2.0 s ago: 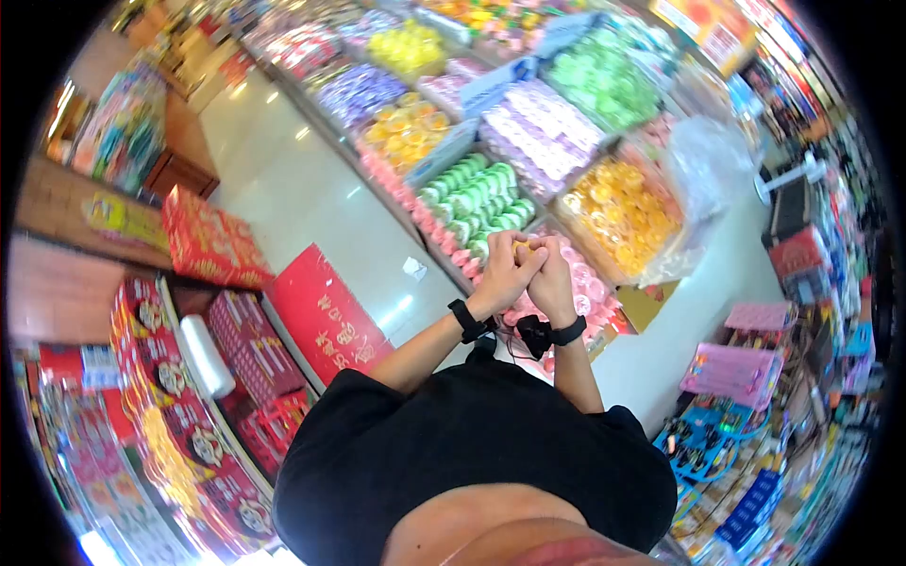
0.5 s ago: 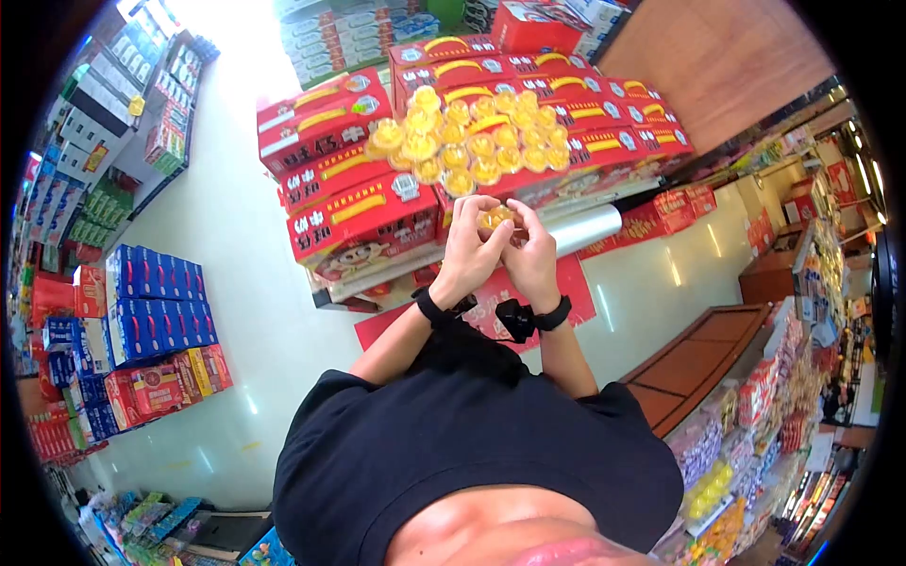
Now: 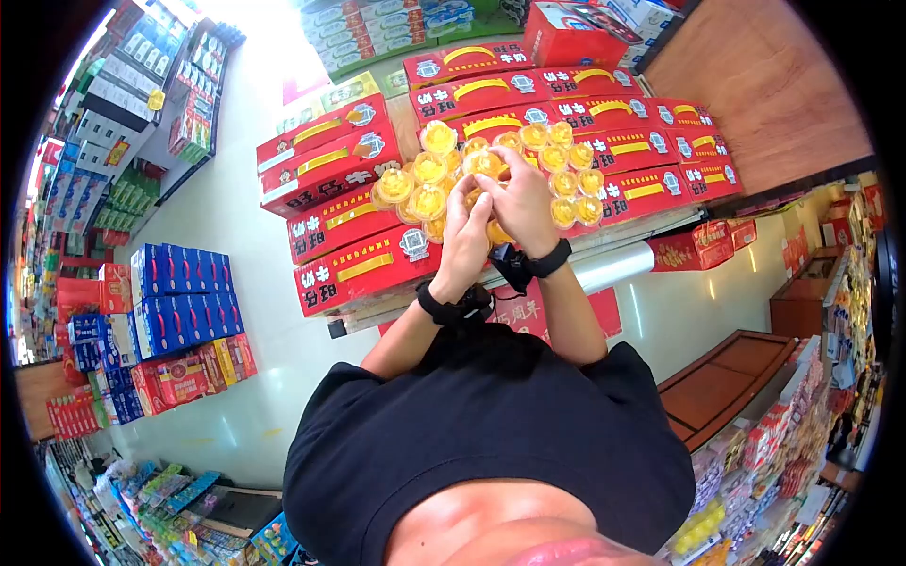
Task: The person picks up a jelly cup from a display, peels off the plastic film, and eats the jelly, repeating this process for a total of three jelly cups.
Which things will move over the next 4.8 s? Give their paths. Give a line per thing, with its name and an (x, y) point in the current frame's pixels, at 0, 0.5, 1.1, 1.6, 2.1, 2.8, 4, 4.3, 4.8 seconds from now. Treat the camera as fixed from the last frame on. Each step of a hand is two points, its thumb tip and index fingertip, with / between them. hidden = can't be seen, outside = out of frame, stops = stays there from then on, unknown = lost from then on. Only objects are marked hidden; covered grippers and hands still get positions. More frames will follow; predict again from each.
yellow jelly cup: (483, 166) (466, 155) (473, 153) stops
left hand: (481, 192)/(469, 169) (477, 172)/(460, 161) (515, 272)/(520, 228) (540, 458)/(563, 432) outside/(563, 564) outside outside outside outside
right hand: (483, 172)/(494, 146) (466, 152)/(475, 129) (516, 241)/(516, 227) (557, 442)/(567, 433) outside outside outside outside outside

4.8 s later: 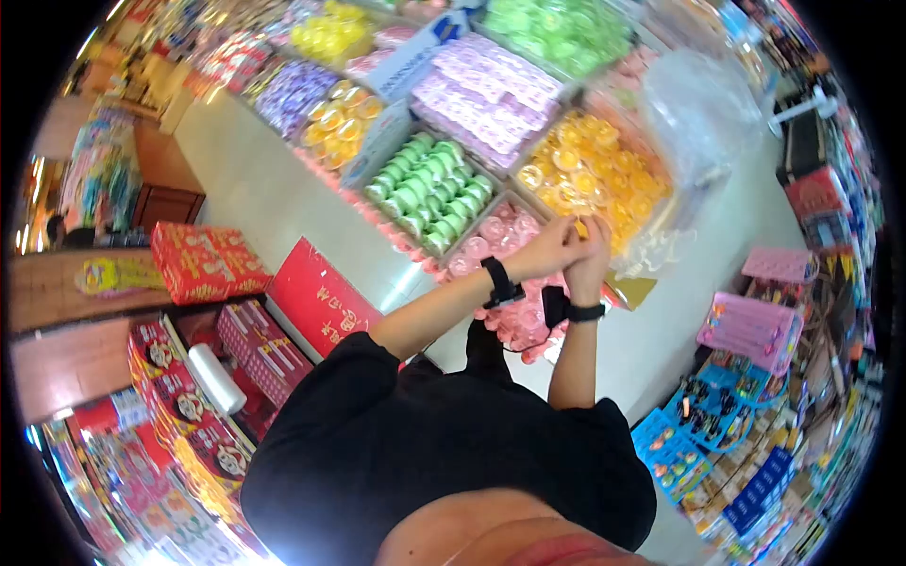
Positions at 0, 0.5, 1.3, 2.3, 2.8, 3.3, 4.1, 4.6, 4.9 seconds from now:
yellow jelly cup: (580, 228) (389, 324) (238, 448) (209, 495) stops
left hand: (592, 245)/(581, 222) (376, 334)/(385, 325) (238, 463)/(240, 456) (207, 506)/(210, 498) (207, 503)/(206, 495) (213, 481)/(209, 468) (259, 423)/(265, 408) (416, 340)/(424, 324) (513, 272)/(517, 267)
right hand: (573, 226)/(583, 215) (366, 340)/(363, 325) (233, 460)/(227, 449) (208, 502)/(200, 496) (203, 501)/(198, 495) (215, 475)/(211, 469) (315, 405)/(312, 383) (482, 314)/(506, 297) (554, 247)/(577, 238)

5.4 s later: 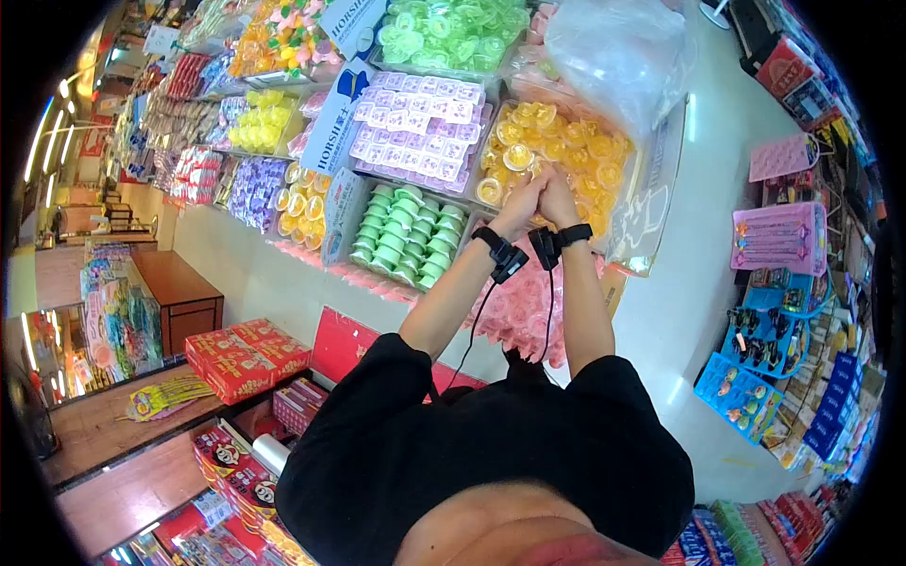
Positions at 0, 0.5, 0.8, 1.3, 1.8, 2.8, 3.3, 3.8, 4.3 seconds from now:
yellow jelly cup: (539, 171) (545, 187) (512, 271) (358, 434) (309, 501) (309, 559) stops
left hand: (546, 170)/(547, 171) (555, 188)/(536, 179) (505, 279)/(492, 279) (345, 442)/(350, 442) (301, 509)/(312, 512) outside (319, 565)/outside (318, 565)/outside (320, 553)/(320, 552)
right hand: (535, 175)/(539, 159) (546, 191)/(549, 173) (502, 282)/(500, 260) (345, 462)/(327, 453) (305, 516)/(295, 516) outside outside outside/(296, 564) (335, 553)/(314, 543)

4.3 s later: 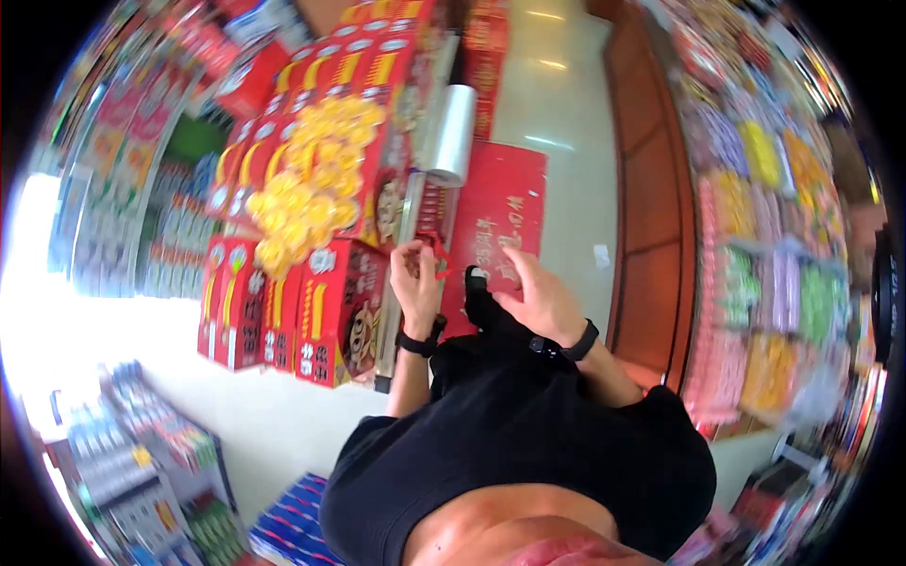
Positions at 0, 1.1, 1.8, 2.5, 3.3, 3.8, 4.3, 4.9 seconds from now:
yellow jelly cup: hidden hidden hidden (770, 356) (777, 390) (735, 304) (566, 244) (349, 162)
left hand: (427, 245)/(422, 241) (755, 375)/(750, 376) (770, 362)/(765, 363) (776, 356)/(772, 353) (783, 385)/(781, 378) (741, 295)/(738, 292) (560, 227)/(552, 217) (347, 167)/(331, 174)
right hand: (501, 291)/(509, 244) (754, 384)/(769, 371) (774, 368)/(777, 366) (773, 357)/(778, 354) (783, 385)/(791, 377) (735, 307)/(744, 287) (558, 256)/(553, 223) (343, 162)/(335, 146)

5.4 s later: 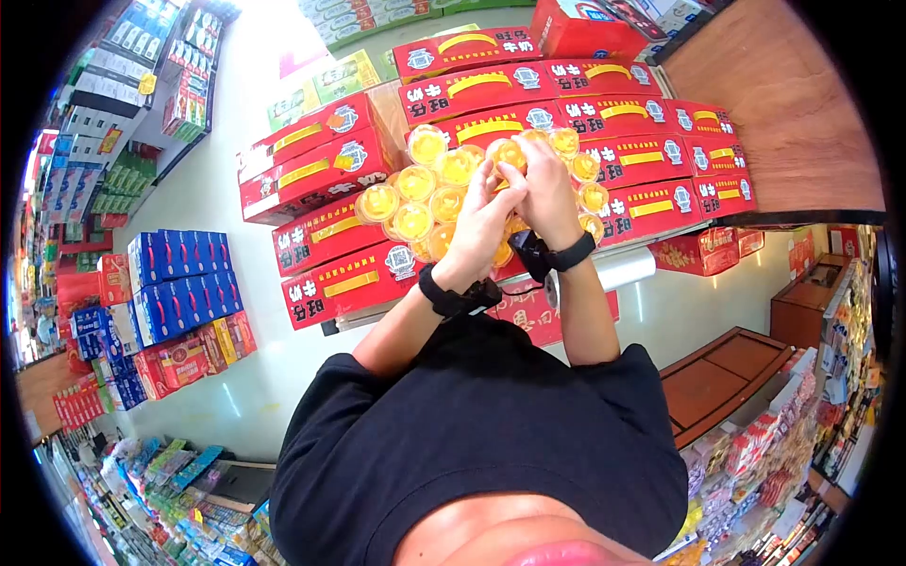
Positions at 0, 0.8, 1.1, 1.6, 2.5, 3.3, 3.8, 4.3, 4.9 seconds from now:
left hand: (518, 181)/(493, 155) (511, 220)/(522, 194) (506, 332)/(535, 322) (480, 488)/(503, 449) outside outside outside outside outside
right hand: (507, 158)/(517, 133) (514, 216)/(519, 188) (515, 320)/(528, 295) (486, 447)/(502, 437) outside outside outside outside outside

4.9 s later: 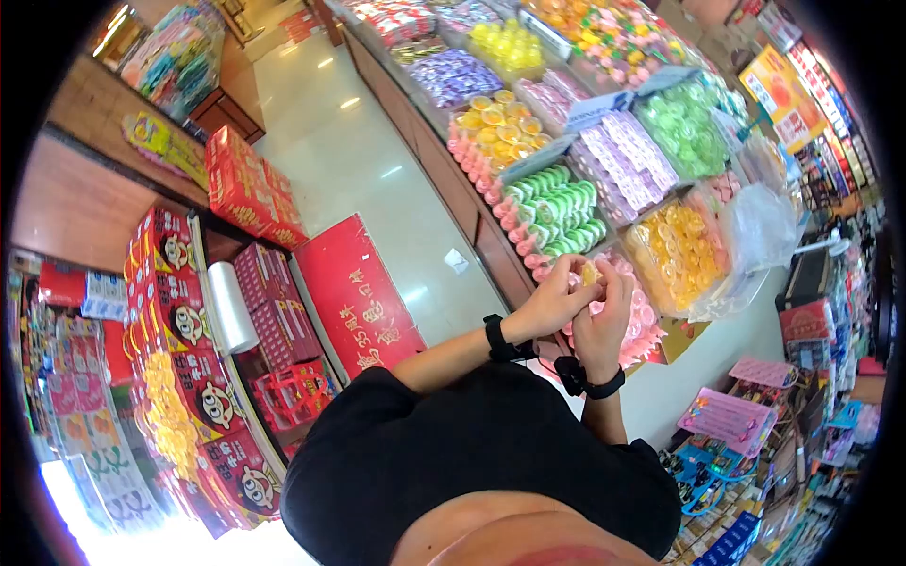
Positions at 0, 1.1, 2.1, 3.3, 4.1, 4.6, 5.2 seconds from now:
yellow jelly cup: (586, 275) (202, 393) (139, 402) (141, 410) stops
left hand: (596, 282)/(586, 258) (204, 400)/(207, 395) (138, 406)/(143, 401) (122, 510)/(109, 484) (119, 514)/(116, 511) (126, 520)/(118, 513) (127, 520)/(121, 516)
right hand: (590, 292)/(598, 260) (202, 397)/(194, 384) (138, 404)/(133, 398) (181, 412)/(183, 405) (187, 410)/(186, 402) stops

